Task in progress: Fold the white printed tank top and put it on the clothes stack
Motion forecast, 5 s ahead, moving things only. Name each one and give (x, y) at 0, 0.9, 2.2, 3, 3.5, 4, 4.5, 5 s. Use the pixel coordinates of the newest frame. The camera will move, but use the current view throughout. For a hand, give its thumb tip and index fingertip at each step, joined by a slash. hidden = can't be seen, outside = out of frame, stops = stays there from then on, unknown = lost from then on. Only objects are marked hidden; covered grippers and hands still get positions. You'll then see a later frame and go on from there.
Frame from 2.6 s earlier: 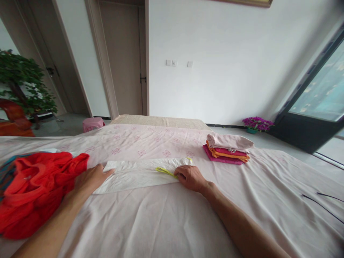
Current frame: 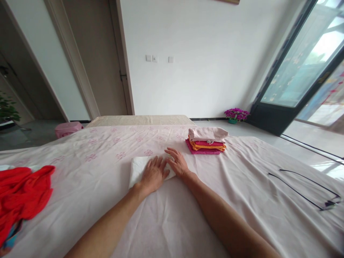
white printed tank top: (146, 168) (152, 170) (143, 173) (135, 174) (129, 175) (135, 172) (147, 171) (152, 168)
left hand: (167, 169)/(167, 160) (137, 164)/(130, 154) (148, 177)/(149, 164) (120, 168)/(116, 160) (119, 168)/(114, 156) (131, 158)/(124, 147) (139, 163)/(142, 156) (157, 177)/(157, 162)
right hand: (168, 158)/(165, 153) (169, 159)/(166, 155) (150, 179)/(150, 163) (150, 178)/(149, 163) (133, 182)/(135, 165) (135, 173)/(132, 168) (152, 165)/(149, 154) (160, 159)/(160, 151)

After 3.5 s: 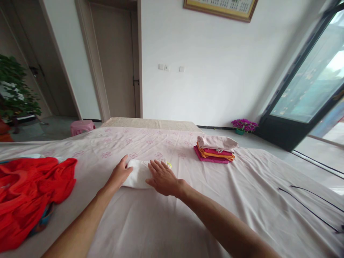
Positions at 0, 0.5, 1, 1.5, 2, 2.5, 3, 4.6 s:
white printed tank top: (142, 174) (149, 172) (160, 172) (163, 170) (162, 173) (163, 174) (162, 174) (200, 131)
left hand: (133, 167)/(128, 155) (146, 159)/(139, 148) (153, 164)/(155, 158) (168, 179)/(168, 165) (155, 169)/(151, 159) (159, 169)/(149, 157) (157, 167)/(147, 157) (152, 164)/(147, 157)
right hand: (147, 181)/(149, 165) (150, 172)/(146, 168) (164, 168)/(161, 157) (171, 163)/(170, 155) (169, 166)/(169, 158) (170, 165)/(168, 155) (167, 162)/(167, 153) (205, 131)/(206, 131)

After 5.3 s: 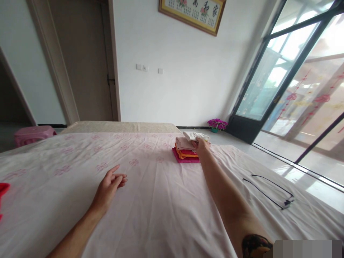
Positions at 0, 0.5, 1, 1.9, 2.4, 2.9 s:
left hand: (123, 175)/(119, 166) (124, 175)/(120, 167) (124, 175)/(122, 168) (123, 179)/(125, 170) (50, 193)/(56, 175) outside
right hand: (196, 138)/(200, 137) (184, 148)/(186, 144) (187, 143)/(188, 137) (139, 180)/(142, 169) (141, 178)/(142, 169) (141, 178)/(142, 169)

